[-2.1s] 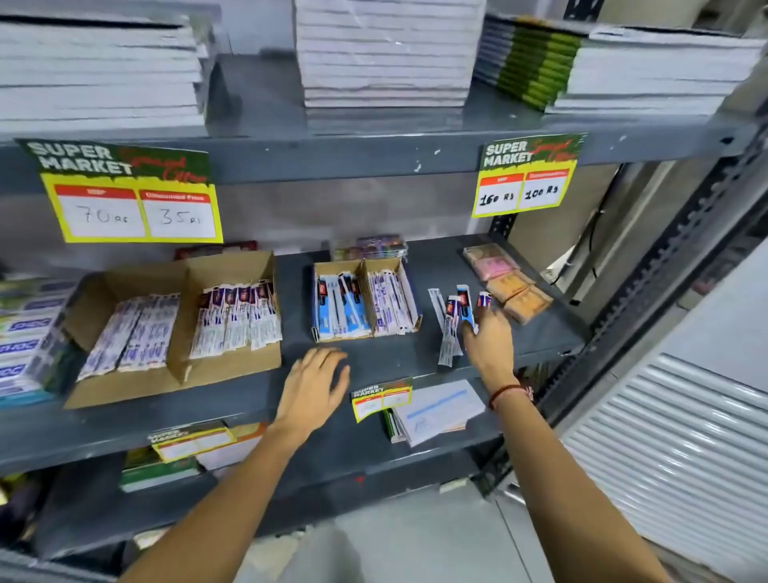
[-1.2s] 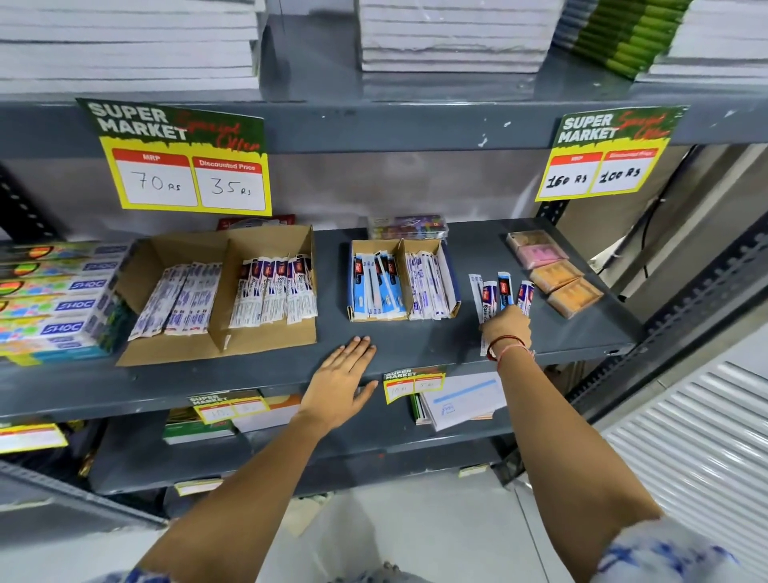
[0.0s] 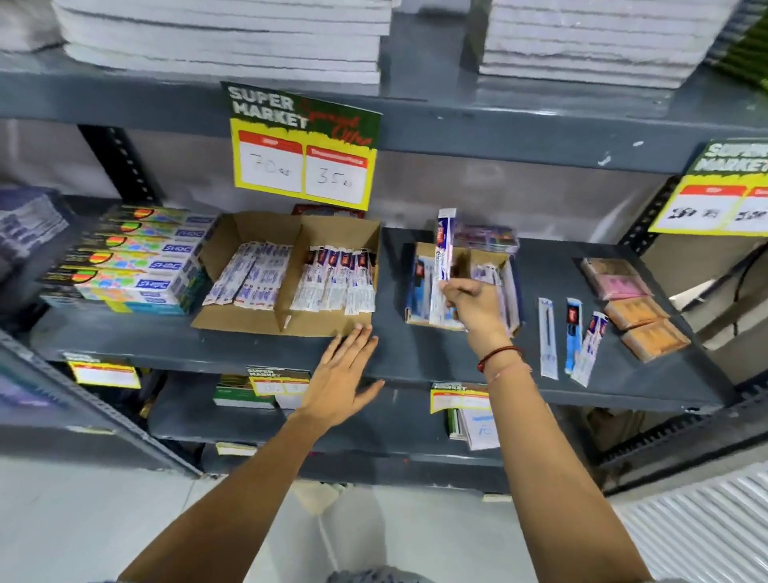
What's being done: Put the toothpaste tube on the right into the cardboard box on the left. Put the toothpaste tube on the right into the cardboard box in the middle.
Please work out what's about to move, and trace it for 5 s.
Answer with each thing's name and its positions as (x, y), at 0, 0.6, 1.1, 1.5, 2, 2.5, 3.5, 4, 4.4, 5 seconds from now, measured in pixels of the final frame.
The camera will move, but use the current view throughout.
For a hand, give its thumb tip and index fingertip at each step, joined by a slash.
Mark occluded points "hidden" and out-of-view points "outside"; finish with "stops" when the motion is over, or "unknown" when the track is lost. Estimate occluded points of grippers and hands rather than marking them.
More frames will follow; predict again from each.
white and purple toothpaste tube: (443, 264) (350, 269) (355, 269) hidden hidden hidden hidden hidden hidden hidden
blue toothpaste tube with white back: (547, 339) (547, 339) (547, 339) (547, 339) (549, 330) (550, 322) (522, 304) (476, 296) (448, 288) hidden
left hand: (383, 378)/(373, 336) (345, 379)/(329, 340) (347, 373)/(331, 335) (360, 355)/(348, 328) (397, 356)/(380, 337) (394, 362)/(371, 335) (390, 375)/(359, 339) (387, 374)/(358, 338) (388, 375)/(362, 338) (387, 375)/(368, 336)
right hand: (444, 290)/(439, 288) (348, 279)/(346, 275) (335, 291)/(336, 294) (348, 271)/(346, 263) (537, 294)/(533, 287) (549, 338)/(560, 337) (525, 322)/(520, 317) (487, 307)/(481, 304) (464, 281)/(459, 278) (439, 283)/(431, 289)

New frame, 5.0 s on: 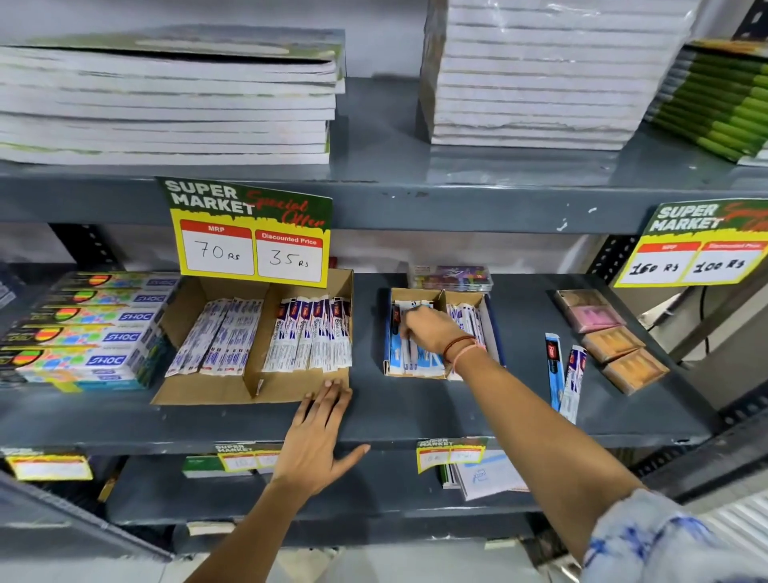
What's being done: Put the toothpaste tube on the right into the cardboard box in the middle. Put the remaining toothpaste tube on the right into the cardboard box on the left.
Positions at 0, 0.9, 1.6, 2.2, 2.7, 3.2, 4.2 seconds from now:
blue toothpaste tube with white back: (554, 370) (554, 370) (554, 370) (554, 370) (554, 370) (554, 370) (539, 347)
blue toothpaste tube with white back: hidden hidden (414, 296) (404, 333) (412, 327) hidden hidden
right hand: (416, 331)/(408, 336) (418, 327)/(412, 331) (411, 298)/(416, 301) (417, 315)/(412, 316) (418, 338)/(410, 323) (476, 315)/(473, 305) (543, 363)/(550, 359)

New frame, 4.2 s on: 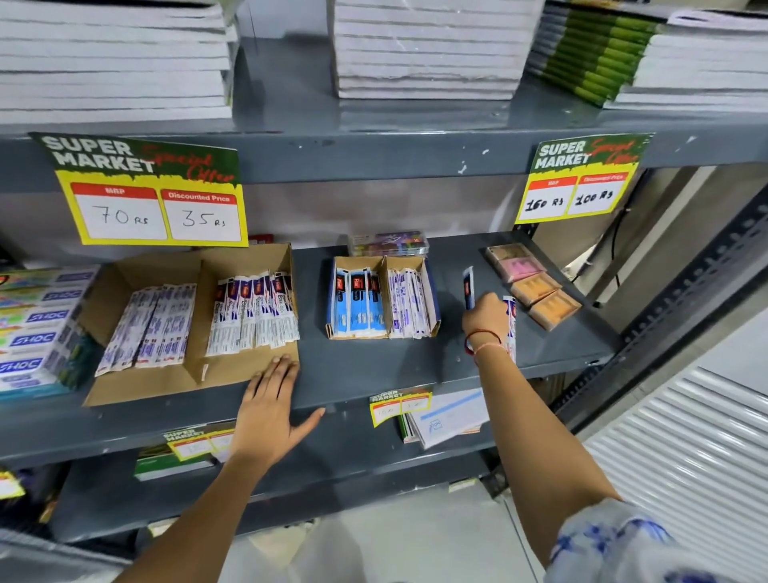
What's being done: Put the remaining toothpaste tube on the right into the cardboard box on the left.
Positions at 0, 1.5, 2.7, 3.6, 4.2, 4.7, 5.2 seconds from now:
blue toothpaste tube with white back: (469, 296) (360, 281) hidden hidden hidden hidden hidden
white and purple toothpaste tube: (510, 328) (510, 328) (497, 317) (308, 290) (254, 308) (254, 306) hidden
left hand: (322, 401)/(291, 373) (320, 400)/(291, 372) (321, 400)/(289, 376) (301, 406)/(268, 379) (284, 414)/(253, 379) stops
right hand: (476, 311)/(483, 308) (353, 305)/(351, 291) (501, 328)/(511, 330) (314, 289)/(319, 272) (264, 316)/(253, 312) (265, 327)/(248, 312) (240, 320)/(260, 302)

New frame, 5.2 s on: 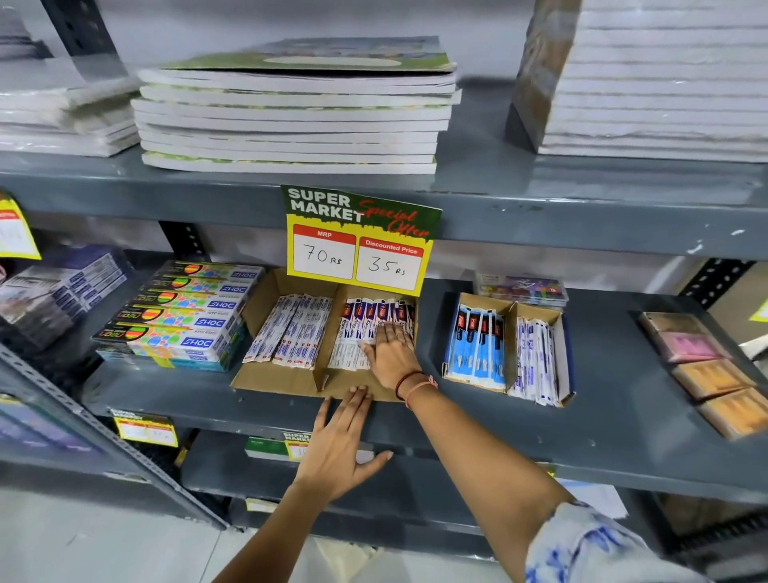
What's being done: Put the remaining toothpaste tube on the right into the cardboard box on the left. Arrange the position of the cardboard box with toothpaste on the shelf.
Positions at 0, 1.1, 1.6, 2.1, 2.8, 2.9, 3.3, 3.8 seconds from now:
small cardboard box of toothpaste: (508, 349) (508, 349) (508, 349) (508, 349) (523, 352) stops
left hand: (390, 447)/(366, 401) (453, 387)/(454, 348) (461, 396)/(461, 354) (465, 390)/(456, 354) (470, 379)/(458, 356) (471, 380)/(461, 356) (436, 372)/(431, 365) (393, 402)/(381, 390)
right hand: (364, 341)/(383, 326) (483, 377)/(483, 349) (471, 375)/(489, 353) (549, 368)/(545, 347) (591, 380)/(589, 374) (582, 377)/(588, 370) (527, 371)/(526, 365) (432, 400)/(414, 369)

